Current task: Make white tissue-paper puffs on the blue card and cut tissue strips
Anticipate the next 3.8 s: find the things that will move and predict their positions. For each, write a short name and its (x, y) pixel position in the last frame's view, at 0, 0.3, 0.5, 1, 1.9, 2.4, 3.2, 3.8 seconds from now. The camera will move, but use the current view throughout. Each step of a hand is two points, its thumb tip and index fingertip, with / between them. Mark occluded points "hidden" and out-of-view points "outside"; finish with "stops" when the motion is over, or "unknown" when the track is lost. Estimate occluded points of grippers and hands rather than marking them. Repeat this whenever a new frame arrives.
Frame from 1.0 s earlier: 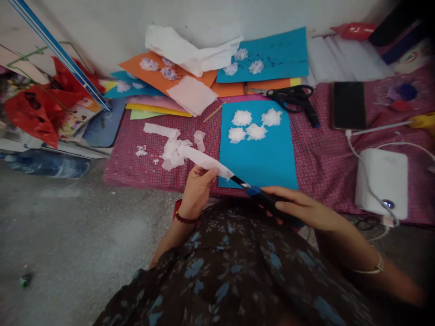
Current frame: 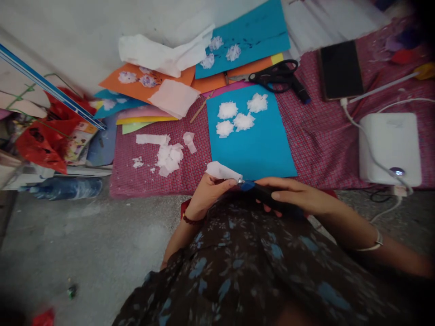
blue and black utility knife: (264, 194) (272, 196) (277, 198) (315, 181) (284, 187) (293, 187) (266, 240) (269, 241)
white tissue paper strip: (224, 171) (227, 170) (231, 170) (243, 176) (264, 201) (257, 195) (218, 189) (216, 200)
left hand: (238, 181)/(237, 179) (233, 186)/(229, 193) (237, 194)/(234, 203) (229, 170)/(232, 172) (248, 193)/(251, 195) (260, 197)/(275, 208) (216, 192)/(222, 193) (225, 207)/(222, 201)
right hand: (269, 196)/(251, 189) (277, 196)/(258, 188) (283, 198)/(265, 191) (319, 189)/(304, 172) (268, 202)/(280, 194) (273, 201)/(282, 196) (268, 250)/(249, 226) (270, 245)/(257, 238)

